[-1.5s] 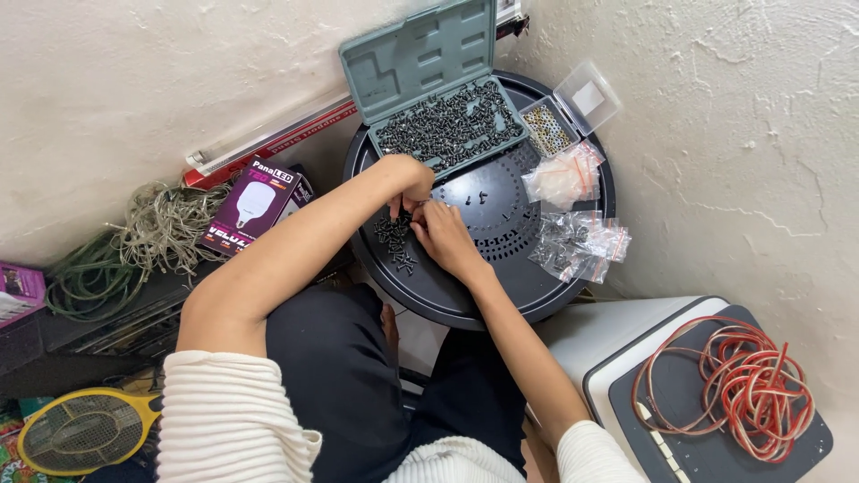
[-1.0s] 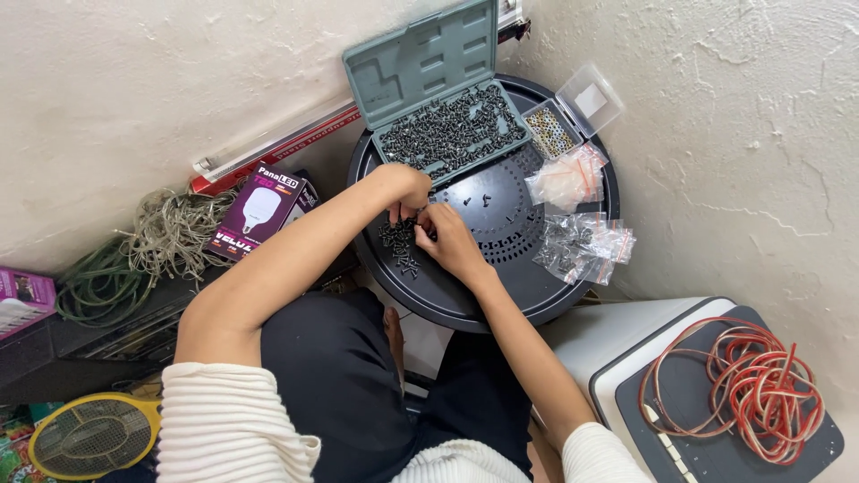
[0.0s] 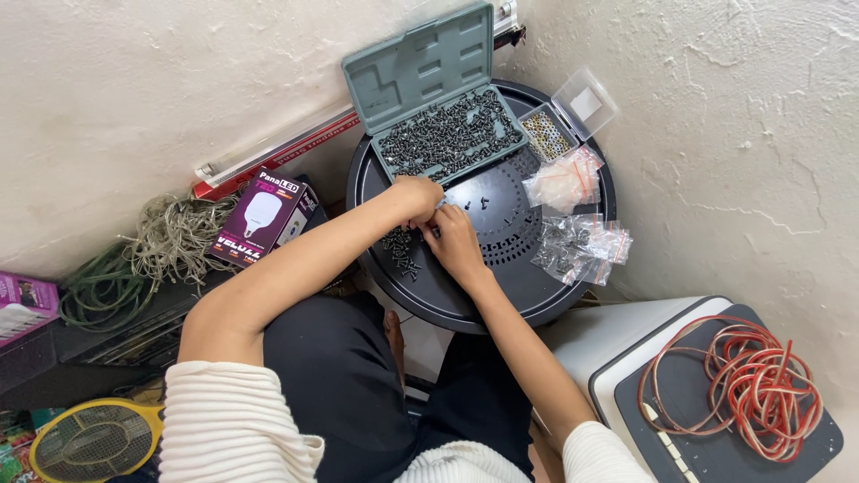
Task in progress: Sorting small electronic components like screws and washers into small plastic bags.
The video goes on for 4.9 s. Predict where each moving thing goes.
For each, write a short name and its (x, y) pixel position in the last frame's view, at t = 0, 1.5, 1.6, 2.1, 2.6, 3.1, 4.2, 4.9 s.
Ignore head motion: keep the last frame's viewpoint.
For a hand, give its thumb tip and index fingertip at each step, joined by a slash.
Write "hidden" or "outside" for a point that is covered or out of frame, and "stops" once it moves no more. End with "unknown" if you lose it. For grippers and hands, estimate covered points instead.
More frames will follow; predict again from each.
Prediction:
left hand: (418, 219)/(416, 219) (458, 221)/(452, 203) (457, 221)/(450, 203) (455, 222)/(446, 209) (457, 221)/(444, 213) (457, 220)/(443, 216) (453, 214)/(436, 217) (407, 224)/(409, 221)
right hand: (422, 223)/(428, 227) (488, 200)/(490, 200) (488, 199)/(492, 193) (503, 204)/(506, 186) (519, 206)/(514, 197) (497, 214)/(497, 203) (488, 203)/(488, 191) (404, 256)/(406, 236)

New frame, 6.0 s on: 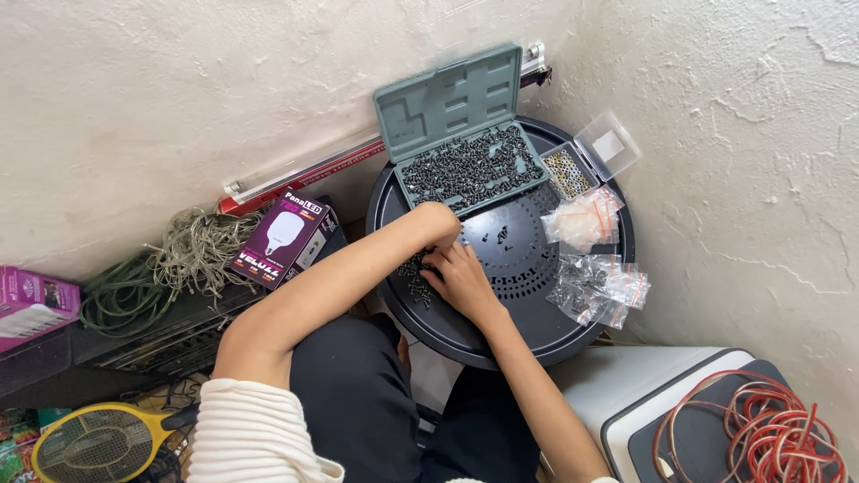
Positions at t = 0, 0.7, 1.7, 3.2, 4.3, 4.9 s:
left hand: (445, 238)/(439, 244) (472, 215)/(473, 225) (476, 213)/(475, 218) (422, 218)/(415, 231) (438, 235)/(433, 236) (436, 233)/(431, 229)
right hand: (424, 270)/(427, 263) (426, 268)/(426, 264) (452, 249)/(450, 252) (420, 316)/(425, 274) (423, 281)/(427, 278) (425, 276)/(425, 274)

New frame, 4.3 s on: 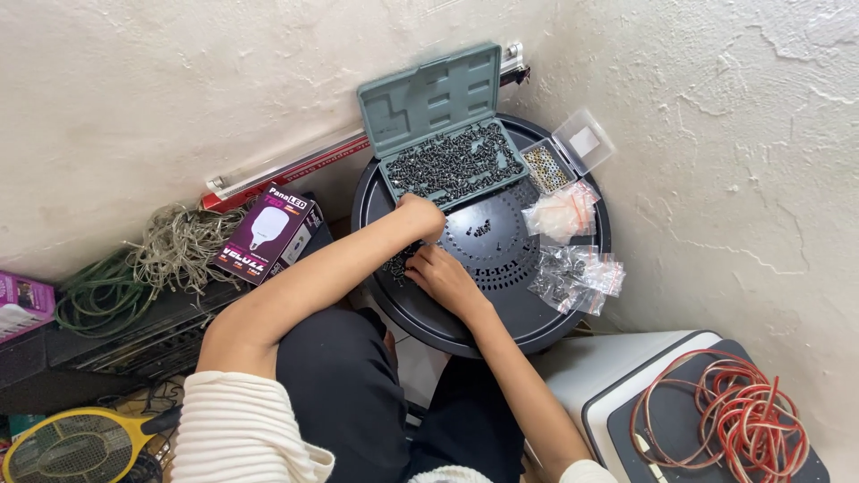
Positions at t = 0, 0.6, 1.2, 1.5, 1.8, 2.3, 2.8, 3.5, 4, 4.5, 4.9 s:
small clear zip bag: hidden hidden hidden hidden hidden hidden (553, 214) (546, 197) (507, 206) (473, 213) (480, 200)
small bunch of black screws: (481, 228) (481, 228) (446, 235) (470, 226) (486, 231) stops
left hand: (423, 229)/(418, 231) (421, 226)/(416, 224) (403, 206)/(403, 219) (443, 221)/(429, 233) (448, 216)/(433, 229) (465, 220)/(463, 212) (506, 243)/(505, 227) (530, 213)/(522, 213) (477, 213)/(483, 217) (453, 192)/(453, 197) (455, 185)/(459, 182)
right hand: (409, 271)/(413, 268) (411, 265)/(411, 264) (446, 234)/(444, 231) (477, 221)/(474, 218) (497, 222)/(497, 220) (506, 221)/(504, 221) (544, 223)/(553, 215) (537, 212)/(539, 213) (514, 214)/(533, 190) (489, 219)/(490, 216) (498, 214)/(498, 212)

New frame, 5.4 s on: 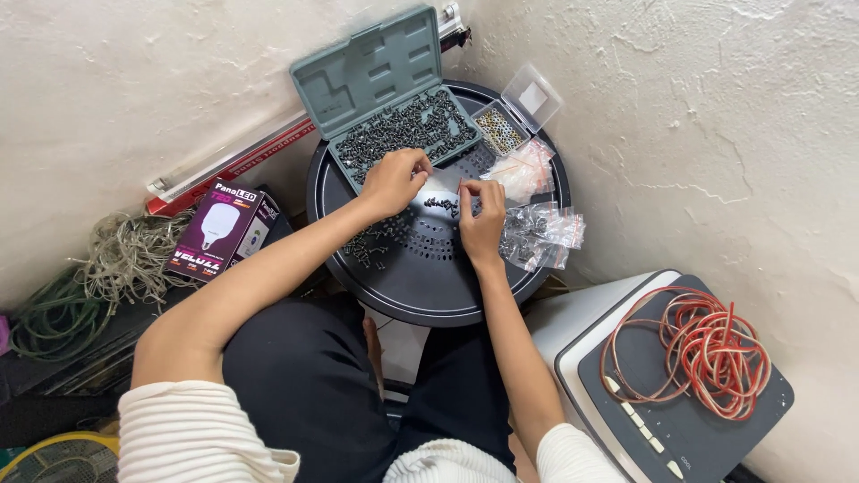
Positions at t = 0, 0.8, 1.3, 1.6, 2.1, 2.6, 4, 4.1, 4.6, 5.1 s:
left hand: (423, 175)/(425, 176) (425, 176)/(425, 179) (434, 187)/(445, 191) (432, 194)/(443, 192) (423, 199)/(436, 204) (417, 205)/(432, 210) (424, 200)/(433, 196) (428, 199)/(436, 195) (437, 198)/(437, 198) (440, 199)/(441, 200)
right hand: (462, 185)/(460, 185) (473, 184)/(469, 187) (469, 186)/(466, 188) (467, 189)/(464, 191) (467, 189)/(463, 191) (464, 194)/(461, 196) (460, 193)/(457, 195) (462, 191)/(461, 194) (451, 195)/(449, 203) (450, 196)/(448, 201)

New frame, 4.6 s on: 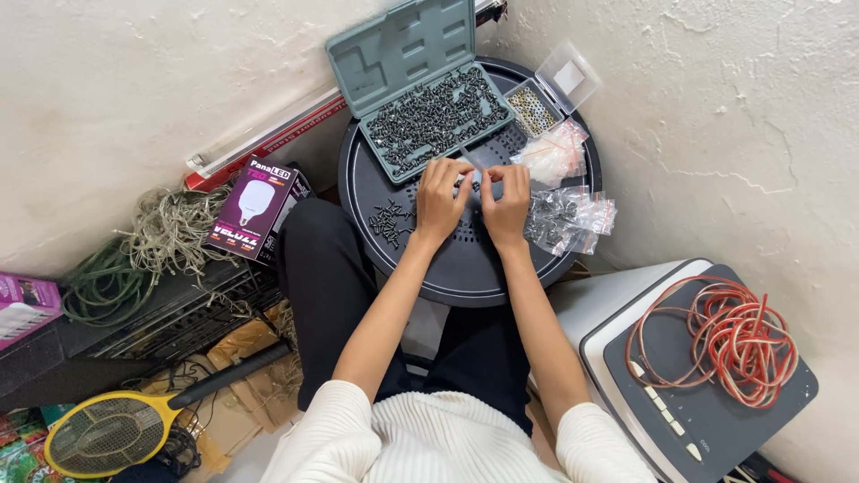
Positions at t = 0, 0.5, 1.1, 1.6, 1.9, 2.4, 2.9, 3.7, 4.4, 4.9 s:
small clear zip bag: (474, 169) (479, 157) (483, 152) (481, 168) (488, 162) (489, 154) (488, 152) (473, 154) (474, 164) (476, 167)
left hand: (473, 172)/(473, 172) (476, 173)/(476, 173) (479, 174)/(477, 172) (476, 170)/(476, 169) (474, 174)/(474, 172) (473, 177)/(471, 177) (471, 176)/(468, 176) (479, 176)/(470, 182) (450, 167)/(448, 150) (454, 169)/(451, 153)
right hand: (486, 169)/(485, 177) (486, 170)/(485, 175) (483, 169)/(492, 178) (478, 172)/(488, 182) (477, 172)/(484, 180) (480, 170)/(477, 172) (479, 170)/(478, 172) (484, 170)/(474, 159) (496, 167)/(481, 171) (502, 166)/(496, 157)

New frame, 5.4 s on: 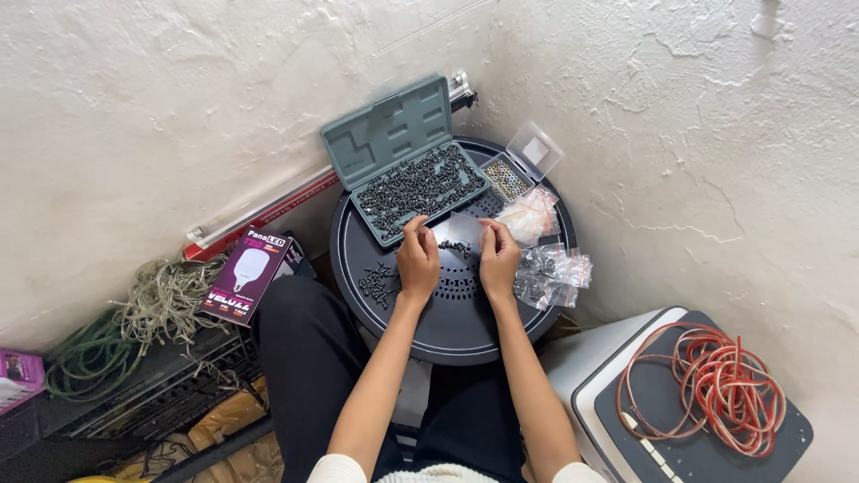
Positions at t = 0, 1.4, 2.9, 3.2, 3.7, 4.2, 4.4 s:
left hand: (426, 231)/(426, 218) (431, 235)/(430, 219) (451, 232)/(453, 211) (463, 231)/(462, 215) (457, 230)/(443, 201) (438, 220)/(438, 221) (442, 222)/(436, 218)

